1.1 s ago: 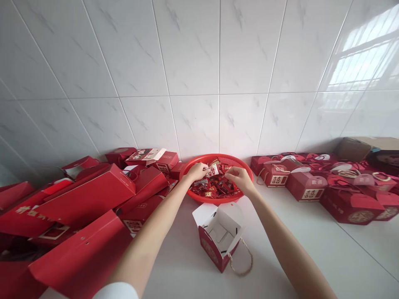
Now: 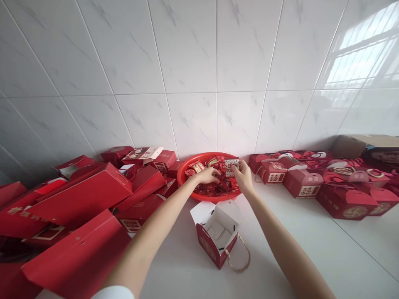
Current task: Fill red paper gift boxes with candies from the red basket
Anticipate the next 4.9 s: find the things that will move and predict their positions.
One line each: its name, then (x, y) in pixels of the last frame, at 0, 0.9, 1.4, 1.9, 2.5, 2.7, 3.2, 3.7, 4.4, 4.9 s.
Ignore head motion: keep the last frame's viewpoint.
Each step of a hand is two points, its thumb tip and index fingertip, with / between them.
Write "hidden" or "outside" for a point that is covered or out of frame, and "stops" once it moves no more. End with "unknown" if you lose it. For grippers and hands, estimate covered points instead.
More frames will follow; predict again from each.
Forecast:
left hand: (218, 183)/(220, 179) (218, 174)/(222, 174) (216, 185)/(222, 176) (212, 171)/(216, 168) (219, 180)/(219, 180) (220, 171)/(222, 172) (223, 165)/(224, 162) (226, 165)/(227, 161) (213, 169)/(215, 170) (233, 189)/(228, 183)

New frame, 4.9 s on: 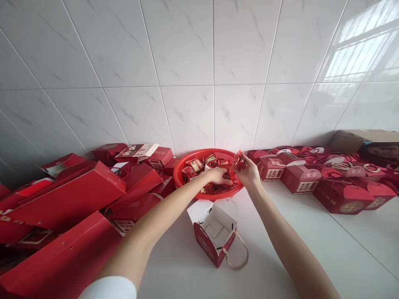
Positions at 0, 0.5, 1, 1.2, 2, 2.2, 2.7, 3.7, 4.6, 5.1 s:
small red gift box with rope handle: (214, 233) (214, 233) (214, 233) (214, 233) (214, 233) (214, 233) (214, 233) (214, 233) (216, 243) (214, 245)
handful of red wrapped candies: (238, 164) (239, 163) (238, 162) (237, 163) (236, 161) (236, 161) (233, 163) (219, 199) (216, 235) (217, 240)
left hand: (231, 186)/(226, 180) (220, 173)/(224, 171) (223, 178)/(226, 178) (231, 185)/(230, 180) (219, 172)/(220, 173) (215, 171)/(216, 173) (213, 162)/(213, 166) (208, 200)/(205, 204) (196, 247)/(207, 221) (195, 247)/(199, 232)
right hand: (241, 155)/(242, 156) (241, 155)/(241, 155) (241, 155)/(241, 154) (241, 155)/(241, 154) (240, 154)/(241, 155) (239, 154)/(240, 156) (233, 157)/(234, 156) (218, 197)/(217, 197) (212, 238)/(211, 235) (219, 227)/(207, 234)

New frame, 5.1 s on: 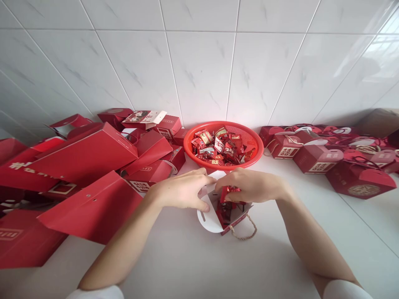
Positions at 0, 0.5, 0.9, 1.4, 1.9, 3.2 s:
small red gift box with rope handle: (224, 209) (229, 216) (225, 198) (224, 201) (222, 202) (223, 211)
left hand: (207, 209)/(210, 197) (211, 215)/(217, 202) (209, 200)/(215, 186) (212, 203)/(212, 204) (214, 197)/(217, 188) (229, 199)/(231, 182)
right hand: (230, 195)/(218, 200) (241, 197)/(228, 191) (245, 205)/(243, 190) (232, 191)/(234, 180) (231, 197)/(227, 191) (242, 199)/(240, 196)

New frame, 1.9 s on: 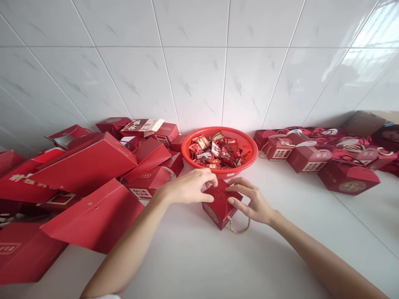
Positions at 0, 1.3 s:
small red gift box with rope handle: (221, 204) (222, 214)
left hand: (213, 199)/(215, 191) (227, 200)/(228, 185)
right hand: (229, 199)/(225, 193) (238, 199)/(238, 197)

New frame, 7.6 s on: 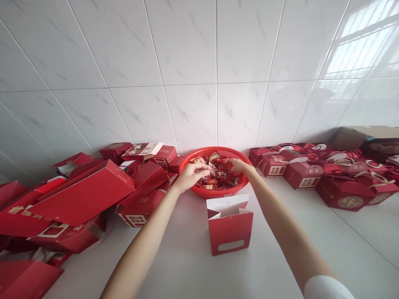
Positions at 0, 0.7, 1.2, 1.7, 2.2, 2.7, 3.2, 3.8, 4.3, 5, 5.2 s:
handful of red and yellow wrapped candies: hidden (225, 155) (216, 160) (230, 153) (231, 156) (228, 159) (228, 159) (228, 159) (228, 159) (231, 159) (227, 161)
left hand: (212, 172)/(212, 172) (211, 160)/(212, 164) (214, 164)/(212, 153) (210, 170)/(210, 168) (214, 191)/(215, 182) (213, 179)/(206, 177) (206, 155)/(201, 162) (207, 172)/(213, 170) unknown
right hand: (228, 175)/(224, 166) (223, 155)/(226, 156) (219, 163)/(218, 162) (230, 150)/(233, 152) (229, 154)/(231, 155) (226, 160)/(228, 159) (226, 160)/(227, 158) (225, 160)/(227, 158) (225, 160)/(227, 158) (227, 158)/(231, 157) (222, 162)/(225, 159)

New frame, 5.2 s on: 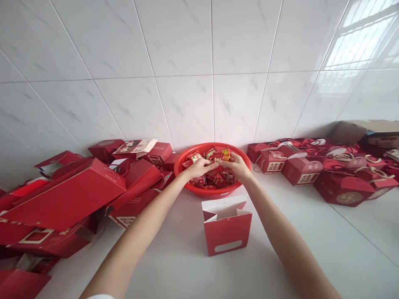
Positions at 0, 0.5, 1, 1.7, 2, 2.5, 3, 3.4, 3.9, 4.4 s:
left hand: (222, 169)/(212, 174) (212, 185)/(217, 179) (212, 157)/(214, 156) (213, 182)/(215, 178) (208, 192)/(211, 187) (209, 176)/(213, 171) (210, 192)/(216, 193) (211, 192)/(213, 192) (210, 192)/(217, 196) (215, 193)/(212, 187)

